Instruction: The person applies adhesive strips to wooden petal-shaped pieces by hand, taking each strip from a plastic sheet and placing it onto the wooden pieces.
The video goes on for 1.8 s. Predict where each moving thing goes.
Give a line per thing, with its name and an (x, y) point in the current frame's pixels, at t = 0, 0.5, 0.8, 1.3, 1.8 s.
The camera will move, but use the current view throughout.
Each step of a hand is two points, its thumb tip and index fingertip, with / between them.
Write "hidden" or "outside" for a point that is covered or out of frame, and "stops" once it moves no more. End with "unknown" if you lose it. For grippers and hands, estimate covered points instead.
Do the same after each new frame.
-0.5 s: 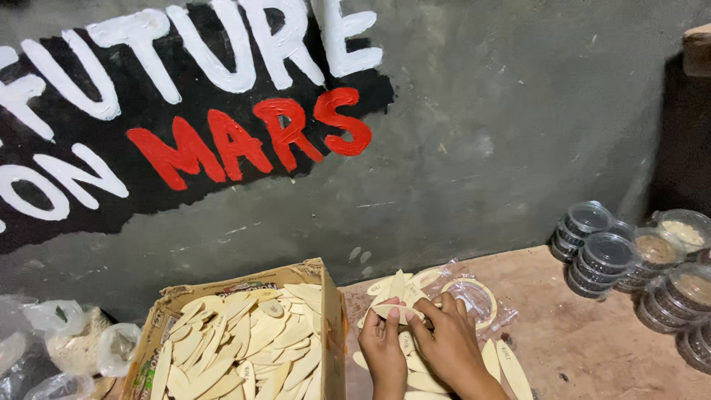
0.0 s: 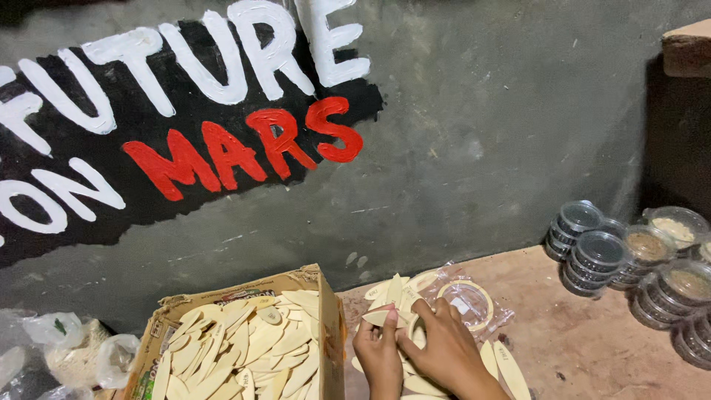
right hand: (400, 333)/(414, 317) (418, 322)/(410, 318) (415, 318)/(412, 311) stops

